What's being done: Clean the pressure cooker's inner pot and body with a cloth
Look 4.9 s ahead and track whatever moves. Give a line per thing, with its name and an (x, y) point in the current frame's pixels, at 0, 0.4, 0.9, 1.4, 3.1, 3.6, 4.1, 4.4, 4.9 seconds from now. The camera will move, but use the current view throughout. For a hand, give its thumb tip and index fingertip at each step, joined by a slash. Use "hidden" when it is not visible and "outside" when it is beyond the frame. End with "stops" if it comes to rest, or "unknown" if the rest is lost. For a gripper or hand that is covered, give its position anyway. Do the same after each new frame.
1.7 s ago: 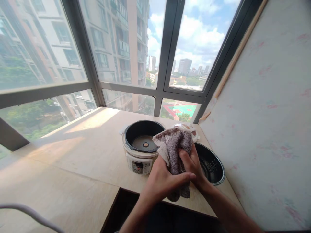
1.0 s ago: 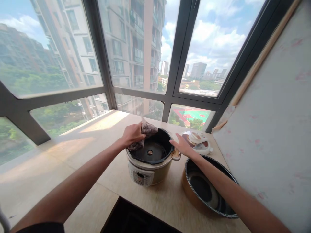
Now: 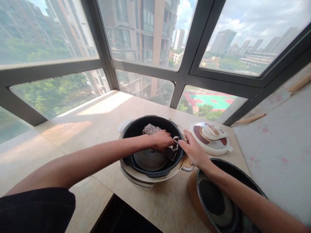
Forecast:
gray-purple cleaning cloth: (161, 139) (162, 156) (155, 163) (153, 161) (140, 147) (142, 150) (143, 154) (145, 155) (143, 151)
left hand: (165, 148)/(170, 147) (158, 163)/(163, 168) (141, 159)/(153, 165) (141, 161)/(155, 161) (150, 143)/(150, 141) unknown

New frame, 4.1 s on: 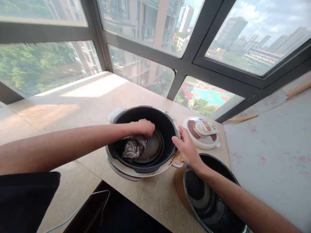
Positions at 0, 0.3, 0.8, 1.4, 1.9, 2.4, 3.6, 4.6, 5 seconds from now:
gray-purple cleaning cloth: (135, 145) (136, 146) (134, 142) (145, 141) (143, 155) (154, 141) (131, 138) (128, 144) (138, 152)
left hand: (149, 137)/(150, 133) (153, 136)/(155, 133) (143, 141)/(142, 129) (159, 142)/(161, 139) (138, 153)/(155, 163) (144, 145)/(157, 133) (129, 154)/(130, 156) (123, 135)/(127, 145) (144, 153)/(158, 158)

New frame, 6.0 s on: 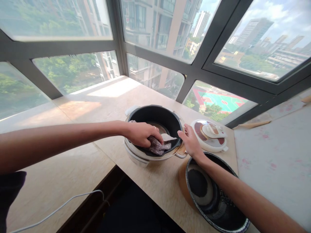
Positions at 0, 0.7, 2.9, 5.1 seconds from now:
gray-purple cleaning cloth: (156, 144) (155, 120) (161, 138) (174, 150)
left hand: (147, 142)/(162, 146) (152, 119)/(155, 122) (164, 138)/(172, 142) (175, 164)/(184, 149)
right hand: (178, 130)/(181, 124) (178, 131)/(182, 124) (180, 132)/(182, 128) (181, 134)/(180, 133)

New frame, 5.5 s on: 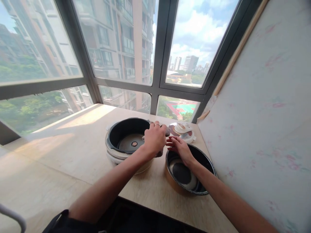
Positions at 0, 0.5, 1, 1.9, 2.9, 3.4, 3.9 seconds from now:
gray-purple cleaning cloth: (160, 134) (141, 118) (122, 123) (130, 152) (154, 185) (151, 183) (151, 183)
left hand: (162, 133)/(164, 129) (144, 114)/(146, 112) (123, 116)/(125, 113) (126, 153)/(127, 140) (154, 177)/(155, 171) unknown
right hand: (170, 138)/(168, 139) (180, 148)/(177, 147) (165, 157)/(163, 153) (152, 151)/(152, 140) (212, 173)/(211, 166) (226, 174)/(217, 167) (224, 168)/(211, 160)

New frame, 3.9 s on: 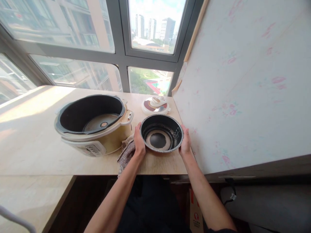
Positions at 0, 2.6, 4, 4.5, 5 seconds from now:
gray-purple cleaning cloth: (127, 154) (127, 154) (127, 154) (127, 159) (141, 153)
black-lined inner pot: (162, 135) (88, 111) (94, 117) stops
left hand: (136, 127)/(141, 121) (29, 95)/(53, 96) (58, 112)/(65, 109) (61, 149)/(48, 145) (146, 158)/(134, 145)
right hand: (188, 129)/(180, 125) (112, 91)/(114, 93) (141, 130)/(144, 130) (129, 150)/(132, 139) (141, 149)/(149, 136)

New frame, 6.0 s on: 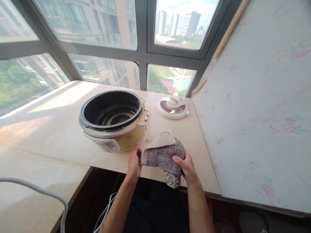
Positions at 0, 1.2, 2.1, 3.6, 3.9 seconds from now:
gray-purple cleaning cloth: (164, 157) (169, 161) (151, 167) (92, 161) (108, 159)
left hand: (139, 143)/(142, 150) (163, 165)/(162, 145) (140, 157)/(142, 145) (85, 105)/(87, 102) (84, 105)/(87, 102)
right hand: (172, 156)/(172, 145) (173, 166)/(170, 152) (147, 172)/(148, 152) (90, 165)/(96, 141) (113, 164)/(107, 135)

